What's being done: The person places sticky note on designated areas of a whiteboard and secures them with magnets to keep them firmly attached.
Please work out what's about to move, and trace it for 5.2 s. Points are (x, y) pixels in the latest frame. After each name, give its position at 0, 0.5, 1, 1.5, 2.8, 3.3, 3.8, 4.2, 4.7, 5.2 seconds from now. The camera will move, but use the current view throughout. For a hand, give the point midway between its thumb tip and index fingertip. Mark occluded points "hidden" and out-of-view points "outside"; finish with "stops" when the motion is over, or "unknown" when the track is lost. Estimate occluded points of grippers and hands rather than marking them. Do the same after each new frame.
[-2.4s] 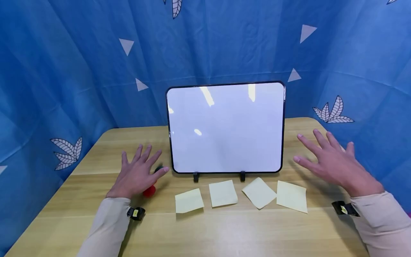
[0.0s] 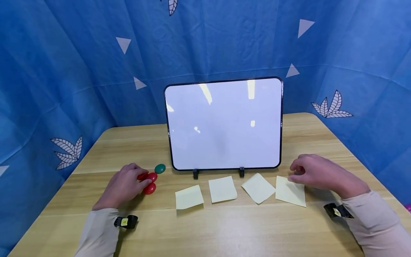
yellow sticky note: (290, 191) (290, 191) (290, 191) (291, 190) (286, 171) (280, 165) (279, 161) (272, 157) (269, 147) (265, 140)
round red magnet: (149, 188) (149, 188) (150, 187) (150, 187) (150, 180) (157, 175) (159, 168) (163, 163) (171, 157) (178, 152)
left hand: (146, 179) (147, 184) (147, 189) (146, 192) (148, 184) (154, 179) (155, 173) (160, 168) (168, 161) (174, 156)
right hand: (287, 178) (288, 184) (288, 184) (289, 183) (284, 160) (279, 155) (279, 150) (272, 147) (271, 137) (266, 129)

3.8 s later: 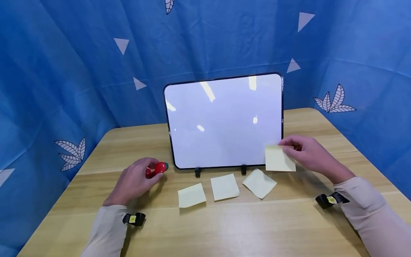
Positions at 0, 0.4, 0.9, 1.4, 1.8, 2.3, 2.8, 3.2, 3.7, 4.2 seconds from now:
yellow sticky note: (280, 158) (273, 155) (270, 145) (265, 138) (263, 134) (262, 129) (264, 126) (264, 124) stops
round red magnet: (161, 168) (165, 162) (172, 157) (179, 152) (182, 148) (190, 144) (201, 140) (213, 135) (231, 131) (242, 124)
left hand: (156, 172) (162, 167) (169, 161) (175, 156) (179, 152) (187, 149) (198, 145) (210, 140) (228, 134) (239, 127)
right hand: (280, 148) (273, 145) (271, 135) (266, 127) (270, 123) (267, 120) (267, 116) (271, 117) (267, 118) (267, 114)

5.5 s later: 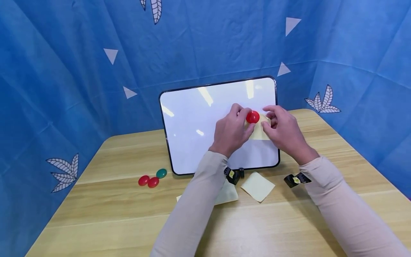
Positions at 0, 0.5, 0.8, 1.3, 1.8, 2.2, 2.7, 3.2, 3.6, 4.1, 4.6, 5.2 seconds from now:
left hand: (251, 119) (252, 118) (252, 118) (252, 118) (247, 122) (241, 128) (230, 140) (212, 155) (202, 164) (189, 170) (171, 169) (157, 169)
right hand: (261, 117) (262, 117) (262, 117) (262, 117) (267, 115) (266, 117) (268, 120) (266, 123) (262, 133) (259, 152) (256, 166) (258, 174)

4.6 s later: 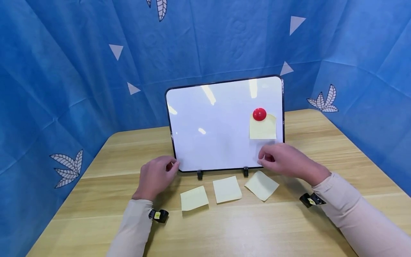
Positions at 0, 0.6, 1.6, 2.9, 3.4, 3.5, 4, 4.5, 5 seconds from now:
yellow sticky note: (262, 186) (262, 186) (261, 186) (257, 192) (255, 189) (256, 188) (257, 182) (253, 171) (250, 165)
round red magnet: (157, 178) (157, 178) (154, 176) (156, 177) (156, 175) (156, 175) (159, 173) (161, 170) (164, 170)
left hand: (175, 165) (161, 166) (157, 178) (155, 182) (156, 179) (156, 178) (159, 174) (161, 172) (164, 171)
right hand: (258, 164) (260, 172) (262, 182) (255, 185) (257, 179) (258, 178) (259, 172) (257, 162) (255, 157)

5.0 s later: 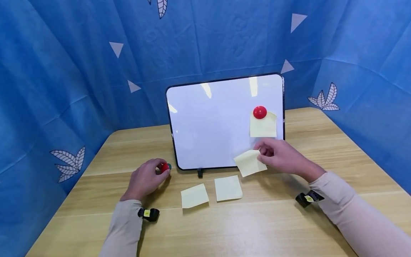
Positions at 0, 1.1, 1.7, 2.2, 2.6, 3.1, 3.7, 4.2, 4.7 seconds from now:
yellow sticky note: (250, 163) (241, 149) (237, 138) (235, 133) (234, 132) (234, 132) (234, 131) stops
round red magnet: (164, 168) (171, 158) (175, 155) (179, 153) (187, 153) (197, 144) (209, 134) (216, 130) (223, 124)
left hand: (165, 168) (172, 160) (175, 157) (179, 156) (187, 155) (198, 146) (210, 135) (218, 131) (224, 125)
right hand: (255, 155) (245, 141) (242, 135) (240, 131) stops

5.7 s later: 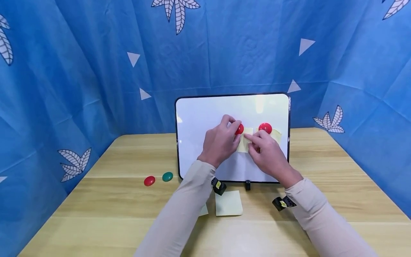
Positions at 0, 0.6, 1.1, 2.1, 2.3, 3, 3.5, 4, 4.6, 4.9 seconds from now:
left hand: (240, 131) (242, 129) (242, 129) (233, 131) (229, 134) (212, 151) (197, 161) (183, 165) (165, 166) (162, 169)
right hand: (244, 143) (244, 142) (244, 142) (247, 146) (244, 148) (231, 167) (228, 176) (227, 184) (230, 191) (229, 193)

